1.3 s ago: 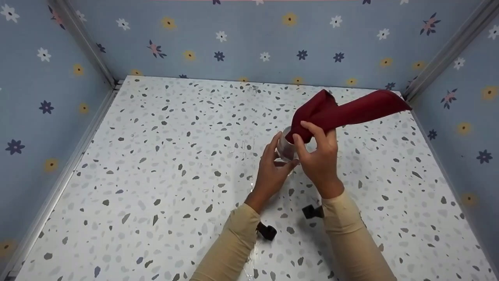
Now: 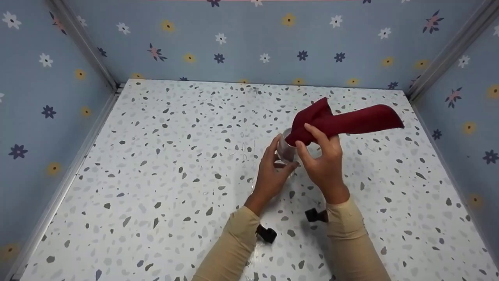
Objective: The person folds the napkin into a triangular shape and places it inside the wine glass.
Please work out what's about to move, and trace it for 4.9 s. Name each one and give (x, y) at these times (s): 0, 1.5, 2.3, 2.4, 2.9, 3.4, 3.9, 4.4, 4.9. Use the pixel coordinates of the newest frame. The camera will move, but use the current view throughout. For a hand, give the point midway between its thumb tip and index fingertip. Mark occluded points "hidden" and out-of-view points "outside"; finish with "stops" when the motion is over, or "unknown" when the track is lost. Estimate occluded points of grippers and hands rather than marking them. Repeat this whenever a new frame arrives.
dark red cloth napkin: (331, 123) (323, 133) (319, 135) (319, 136) (319, 137) (319, 137) (322, 139) (330, 141) (330, 142)
clear wine glass: (287, 151) (289, 146) (289, 147) (289, 147) (289, 147) (291, 147) (293, 147) (299, 142) (298, 142)
left hand: (283, 144) (279, 143) (278, 144) (278, 144) (273, 144) (270, 142) (270, 138) (268, 135) (281, 126)

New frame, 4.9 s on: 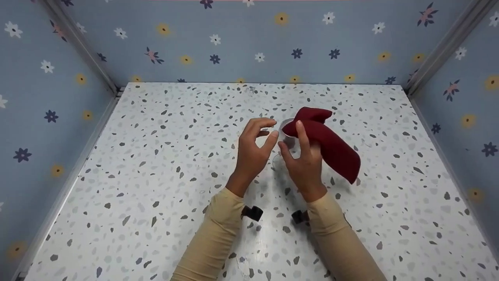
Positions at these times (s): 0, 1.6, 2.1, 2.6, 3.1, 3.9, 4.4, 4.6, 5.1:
dark red cloth napkin: (321, 138) (330, 140) (330, 140) (339, 140) (335, 133) (332, 126) (331, 113) (330, 101) (318, 92)
left hand: (272, 124) (319, 138) (317, 130) (316, 119) (301, 111) (294, 107) (291, 103) (290, 102) (286, 100)
right hand: (283, 130) (287, 144) (291, 138) (290, 130) (282, 132) stops

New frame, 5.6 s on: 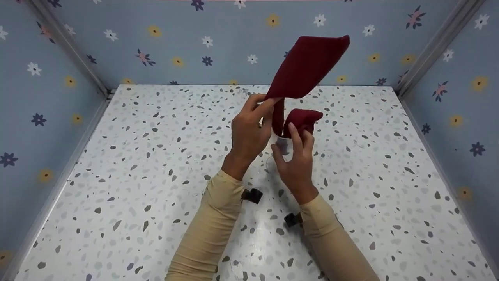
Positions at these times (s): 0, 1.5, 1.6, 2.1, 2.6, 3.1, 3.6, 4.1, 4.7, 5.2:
dark red cloth napkin: (295, 84) (262, 92) (262, 92) (266, 100) (273, 114) (275, 117) (273, 120) (273, 121) (275, 124) (275, 125)
left hand: (271, 98) (259, 97) (258, 96) (257, 96) (252, 99) (247, 102) (243, 106) (240, 110) (239, 117) (244, 125)

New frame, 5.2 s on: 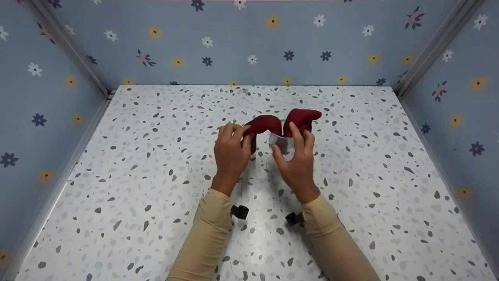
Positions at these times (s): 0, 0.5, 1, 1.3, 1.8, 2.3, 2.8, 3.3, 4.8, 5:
left hand: (244, 125) (249, 131) (253, 134) (255, 135) (252, 134) (250, 134) (255, 138) (261, 137) stops

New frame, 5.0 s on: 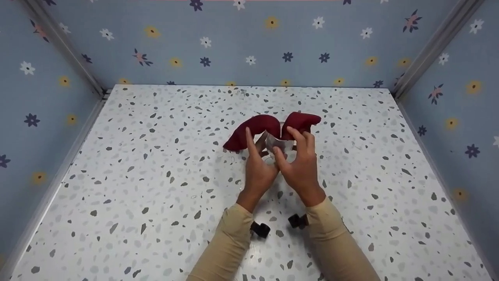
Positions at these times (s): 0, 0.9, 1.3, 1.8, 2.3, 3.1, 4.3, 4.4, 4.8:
right hand: (276, 134) (280, 131) (287, 126) (300, 115) (299, 111) (307, 117) (310, 133) stops

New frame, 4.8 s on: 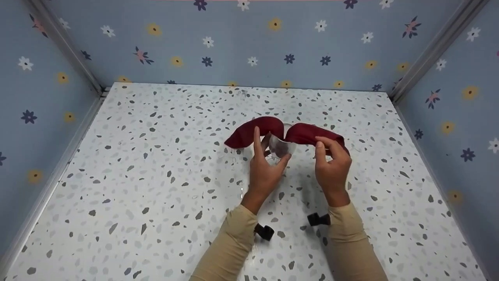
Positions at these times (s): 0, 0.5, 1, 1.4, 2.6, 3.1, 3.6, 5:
right hand: (313, 137) (308, 139) (304, 139) (301, 141) stops

